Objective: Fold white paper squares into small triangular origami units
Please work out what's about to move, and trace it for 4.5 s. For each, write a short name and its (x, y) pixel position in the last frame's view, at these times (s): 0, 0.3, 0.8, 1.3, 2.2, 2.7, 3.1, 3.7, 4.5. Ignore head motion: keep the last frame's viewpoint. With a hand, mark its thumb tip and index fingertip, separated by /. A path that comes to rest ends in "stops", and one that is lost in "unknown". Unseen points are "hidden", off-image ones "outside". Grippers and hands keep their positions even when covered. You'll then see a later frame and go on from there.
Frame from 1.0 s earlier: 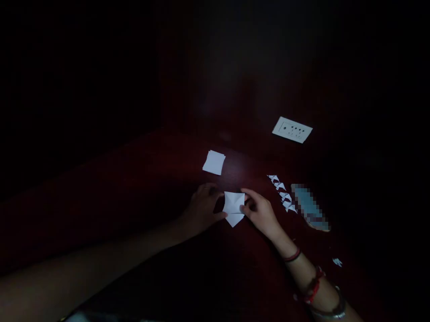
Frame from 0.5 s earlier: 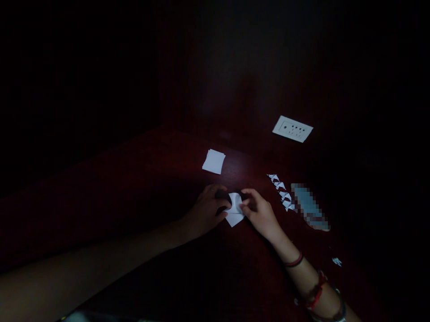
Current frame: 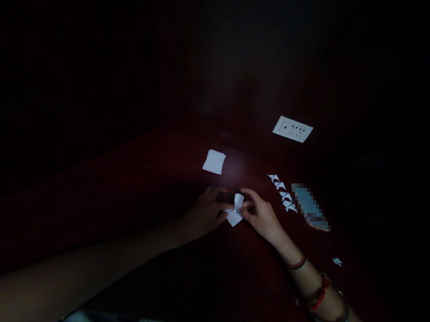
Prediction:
partly folded white paper square: (235, 211) (235, 211) (235, 211) (234, 213) (235, 203) stops
left hand: (226, 212)/(235, 209) (227, 213)/(234, 210) (227, 212)/(233, 210) (226, 211)/(231, 208) (227, 204)/(229, 204) (231, 203)/(234, 201) (233, 204)/(235, 200) (232, 202)/(235, 199) (229, 200)/(232, 201)
right hand: (244, 210)/(240, 192) (243, 204)/(241, 190) (242, 210)/(236, 195) (242, 210)/(234, 208) (244, 207)/(238, 197) (244, 204)/(236, 202) (243, 204)/(236, 201) (243, 203)/(236, 201) (242, 203)/(241, 202)

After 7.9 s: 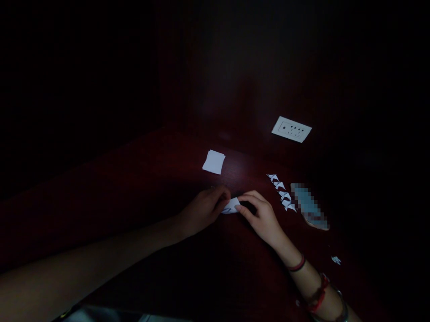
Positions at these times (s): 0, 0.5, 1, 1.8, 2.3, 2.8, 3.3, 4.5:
partly folded white paper square: (232, 206) (232, 208) (233, 214) (230, 215) (232, 213) (234, 209) (237, 205) (233, 210)
left hand: (228, 201)/(231, 201) (230, 205)/(233, 202) (232, 207)/(233, 204) (233, 204)/(234, 207) (233, 202)/(233, 206) (230, 204)/(234, 206) (234, 209)/(235, 205) (228, 203)/(229, 210)
right hand: (239, 206)/(236, 202) (239, 206)/(236, 206) (237, 209)/(238, 214) (235, 209)/(234, 213) (236, 211)/(235, 214) (237, 204)/(235, 206) (242, 201)/(240, 204) (238, 208)/(237, 211)

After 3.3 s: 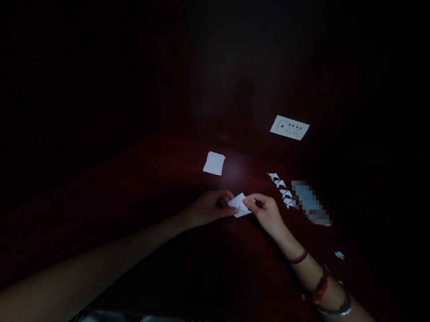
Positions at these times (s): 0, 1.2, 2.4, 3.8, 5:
partly folded white paper square: (239, 205) (235, 210) (236, 216) (234, 204) (238, 207)
left hand: (237, 209)/(237, 205) (231, 203)/(232, 210) (234, 207)/(236, 210) (229, 195)/(231, 198) (231, 203)/(237, 204)
right hand: (244, 201)/(243, 204) (241, 208)/(240, 211) (240, 209)/(240, 211) (254, 204)/(251, 205) (248, 205)/(241, 203)

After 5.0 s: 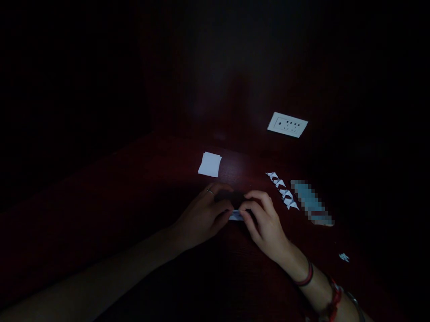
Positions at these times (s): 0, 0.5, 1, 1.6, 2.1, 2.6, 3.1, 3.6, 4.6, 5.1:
partly folded white paper square: (236, 215) (248, 204) (242, 205) (236, 215) (236, 214) (236, 215) (238, 213) (237, 215) (234, 225) (234, 226)
left hand: (228, 211)/(235, 212) (223, 200)/(227, 200) (230, 208)/(231, 206) (228, 213)/(230, 214) (227, 213)/(231, 214) (230, 212)/(234, 215) (226, 209)/(230, 211) (229, 214)/(228, 218) (219, 229)/(236, 229) (219, 228)/(233, 227)
right hand: (247, 212)/(240, 211) (261, 198)/(258, 200) (255, 200)/(253, 205) (244, 215)/(239, 205) (243, 214)/(238, 202) (245, 216)/(238, 214) (253, 213)/(246, 199) (246, 210)/(243, 213) (248, 233)/(235, 231) (248, 235)/(236, 233)

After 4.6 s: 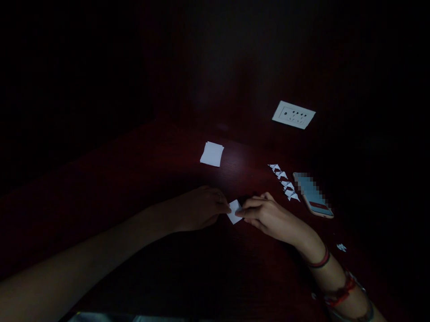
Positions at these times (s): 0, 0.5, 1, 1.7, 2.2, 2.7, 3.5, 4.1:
right hand: (248, 219)/(235, 217) (247, 220)/(236, 218) (247, 221)/(235, 216) (251, 222)/(244, 222) (251, 217)/(239, 209) (246, 217)/(236, 209) (251, 216)/(242, 215) (247, 220)/(238, 208)

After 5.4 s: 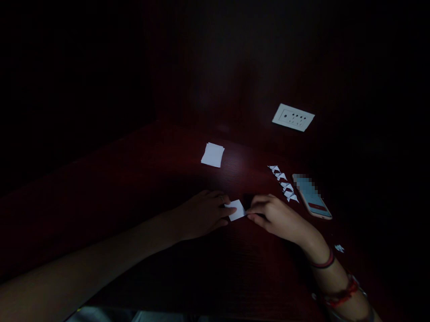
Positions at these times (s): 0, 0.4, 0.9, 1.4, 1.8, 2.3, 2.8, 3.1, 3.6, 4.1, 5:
left hand: (228, 222)/(237, 212) (226, 217)/(236, 212) (221, 219)/(237, 217) (214, 214)/(236, 215) (217, 214)/(236, 215) (225, 216)/(233, 210) (227, 223)/(237, 211) (227, 221)/(239, 212) (225, 214)/(237, 206) (225, 215)/(234, 208) (228, 212)/(233, 202)
right hand: (252, 217)/(245, 220) (249, 221)/(238, 215) (248, 217)/(239, 207) (246, 216)/(238, 207) (248, 222)/(240, 222) (248, 219)/(238, 215) (243, 217)/(237, 206) (243, 218)/(236, 208) (245, 223)/(244, 229) (245, 218)/(237, 205) (241, 215)/(236, 209)

